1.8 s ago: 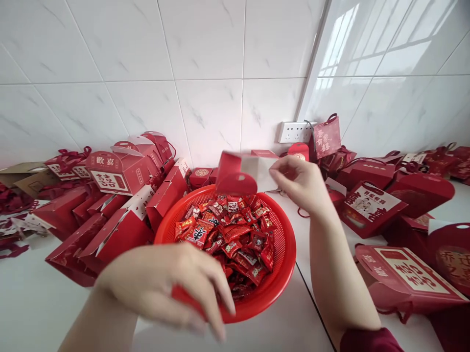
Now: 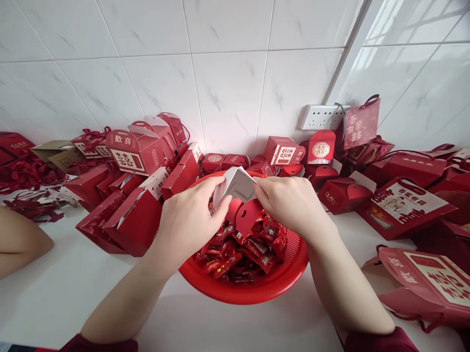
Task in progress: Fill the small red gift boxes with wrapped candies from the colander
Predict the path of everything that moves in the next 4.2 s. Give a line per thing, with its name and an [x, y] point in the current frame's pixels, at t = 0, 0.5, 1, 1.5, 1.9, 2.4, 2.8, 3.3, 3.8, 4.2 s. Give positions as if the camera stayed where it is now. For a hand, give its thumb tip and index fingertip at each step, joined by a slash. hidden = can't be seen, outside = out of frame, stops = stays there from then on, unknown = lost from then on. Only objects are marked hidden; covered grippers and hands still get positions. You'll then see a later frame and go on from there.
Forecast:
small red gift box with gold emblem: [239, 200] [233, 211] [225, 210] [230, 197] [236, 178] [228, 203] [236, 176] [224, 184] [204, 184] [192, 185]
left hand: [225, 196]/[225, 178] [218, 189]/[222, 191] [215, 186]/[216, 194] [224, 202]/[224, 216] [208, 184]/[216, 172] [226, 192]/[215, 201] [233, 194]/[218, 207] [212, 179]/[208, 164] [191, 167]/[198, 158] [177, 160]/[180, 155]
right hand: [258, 185]/[266, 197] [244, 213]/[240, 177] [241, 226]/[234, 212] [244, 216]/[244, 224] [254, 191]/[250, 195] [246, 197]/[240, 199] [248, 191]/[240, 194] [244, 202]/[237, 208] [236, 205]/[220, 195] [235, 238]/[224, 236]

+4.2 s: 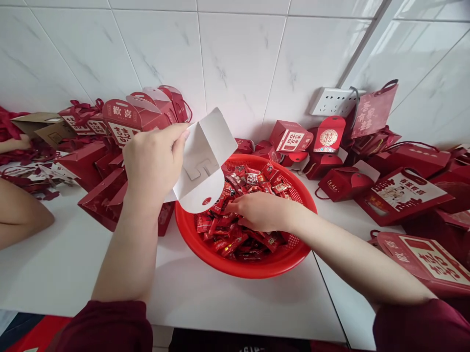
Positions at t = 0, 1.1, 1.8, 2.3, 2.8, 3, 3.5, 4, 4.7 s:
small red gift box with gold emblem: [199, 164] [228, 184] [228, 178] [252, 199] [254, 195] [255, 194] [256, 197] [250, 185] [227, 160]
red candy with round cream logo: hidden [271, 187] [275, 175] [256, 195] [245, 198] [240, 201] hidden hidden hidden
left hand: [187, 133]/[188, 129] [225, 166]/[230, 158] [217, 163]/[216, 151] [252, 176]/[250, 147] [250, 175]/[248, 177] [251, 177]/[251, 176] [254, 181]/[259, 173] [245, 169]/[246, 168] [214, 142]/[225, 162]
right hand: [242, 219]/[231, 217] [284, 196]/[282, 193] [276, 192]/[304, 188] [275, 193]/[262, 185] [256, 191]/[246, 194] [246, 203]/[246, 208] [256, 207]/[241, 201] [248, 204]/[237, 201] [256, 196]/[253, 201]

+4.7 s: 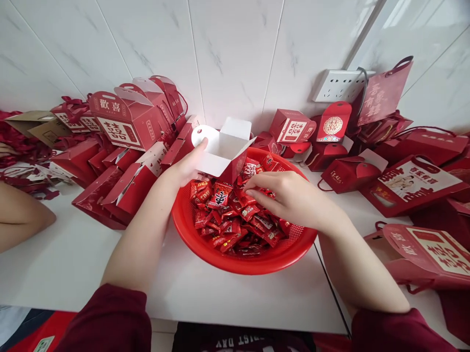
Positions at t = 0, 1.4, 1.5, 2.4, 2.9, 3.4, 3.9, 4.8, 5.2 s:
small red gift box with gold emblem: [223, 154] [228, 156] [228, 157] [229, 155] [229, 155] [237, 198] [248, 211] [255, 219] [228, 147]
red candy with round cream logo: hidden hidden hidden hidden hidden [231, 208] [247, 221] hidden hidden
red and white wrapped candy: hidden hidden hidden [221, 236] [242, 210] [307, 177] [242, 199] [240, 205] hidden
left hand: [209, 136]/[222, 157] [215, 142]/[224, 159] [215, 142]/[224, 158] [216, 144]/[224, 159] [214, 141]/[223, 155] [226, 169]/[231, 175] [243, 181]/[244, 188] [248, 198]/[244, 200] [214, 137]/[226, 148]
right hand: [253, 192]/[250, 198] [243, 239]/[217, 219] [238, 238]/[215, 219] [234, 244]/[219, 233] [242, 210]/[236, 206] [308, 182]/[304, 174] [254, 195]/[250, 199] [244, 231]/[242, 236] [289, 165]/[273, 168]

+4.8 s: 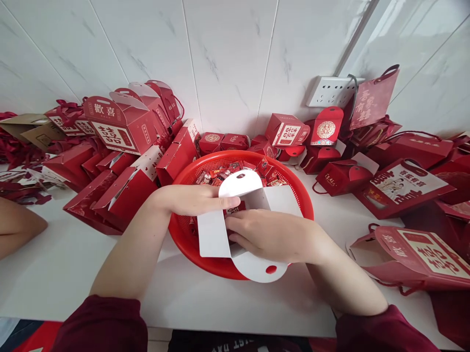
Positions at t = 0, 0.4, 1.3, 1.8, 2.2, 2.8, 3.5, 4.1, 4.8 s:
small red gift box with gold emblem: [248, 223] [222, 152] [234, 165] [227, 162] [215, 163] [213, 156] [213, 156] [213, 156] [211, 166]
red candy with yellow lettering: hidden hidden [228, 241] [232, 234] [262, 168] [252, 180] [248, 184] [253, 172] [244, 150]
left hand: [240, 202]/[238, 204] [208, 142]/[221, 152] [222, 160]/[222, 148] [214, 156]/[208, 141] [218, 152]/[220, 151] [247, 177]/[247, 189] [246, 181]/[243, 191] [243, 168]/[244, 181] [196, 155]/[183, 134]
right hand: [238, 235]/[236, 240] [278, 171]/[263, 174] [240, 229]/[228, 240] [245, 230]/[236, 236] [264, 180]/[260, 165] [249, 193]/[248, 177] [251, 177]/[257, 188] [266, 161]/[246, 154] [246, 153]/[243, 149]

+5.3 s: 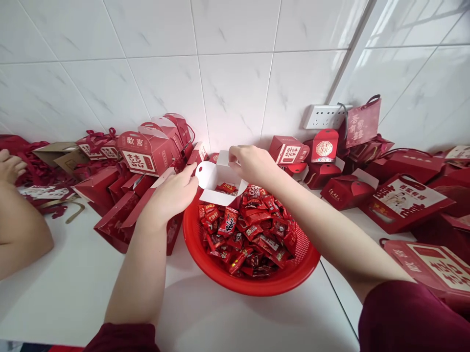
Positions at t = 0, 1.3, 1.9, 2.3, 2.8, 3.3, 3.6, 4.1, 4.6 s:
small red gift box with gold emblem: [222, 186] [250, 191] [256, 202] [252, 213] [251, 208] [253, 212] [256, 213] [257, 208] [250, 194]
left hand: [199, 177]/[199, 164] [239, 194]/[231, 192] [245, 203]/[245, 194] [245, 198]/[249, 195] [241, 178]/[244, 184] [245, 204]/[249, 190] [247, 241]/[249, 186] [250, 223]/[251, 195] [253, 208]/[253, 186]
right hand: [236, 162]/[231, 164] [279, 187]/[272, 186] [279, 202]/[270, 171] [283, 222]/[262, 200] [278, 219]/[255, 191] [262, 217]/[255, 206] [262, 222]/[273, 211] [264, 222]/[254, 195] [260, 214]/[252, 173]

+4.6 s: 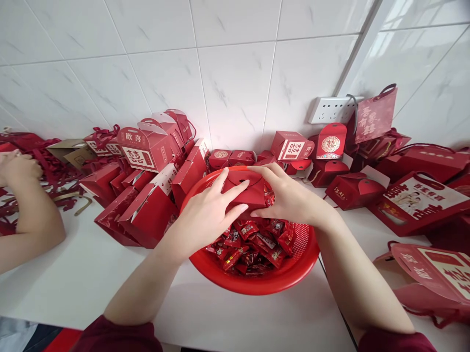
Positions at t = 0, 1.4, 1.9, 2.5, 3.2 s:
small red gift box with gold emblem: [243, 192] [125, 169] [126, 166] [125, 167] [120, 164]
left hand: [246, 206]/[248, 183] [131, 154]/[121, 144] [142, 163]/[124, 146] [145, 165]/[116, 140] [242, 227]/[249, 197]
right hand: [254, 212]/[247, 170] [296, 180]/[290, 161] [300, 183]/[291, 169] [296, 185]/[286, 170] [339, 165]/[337, 160]

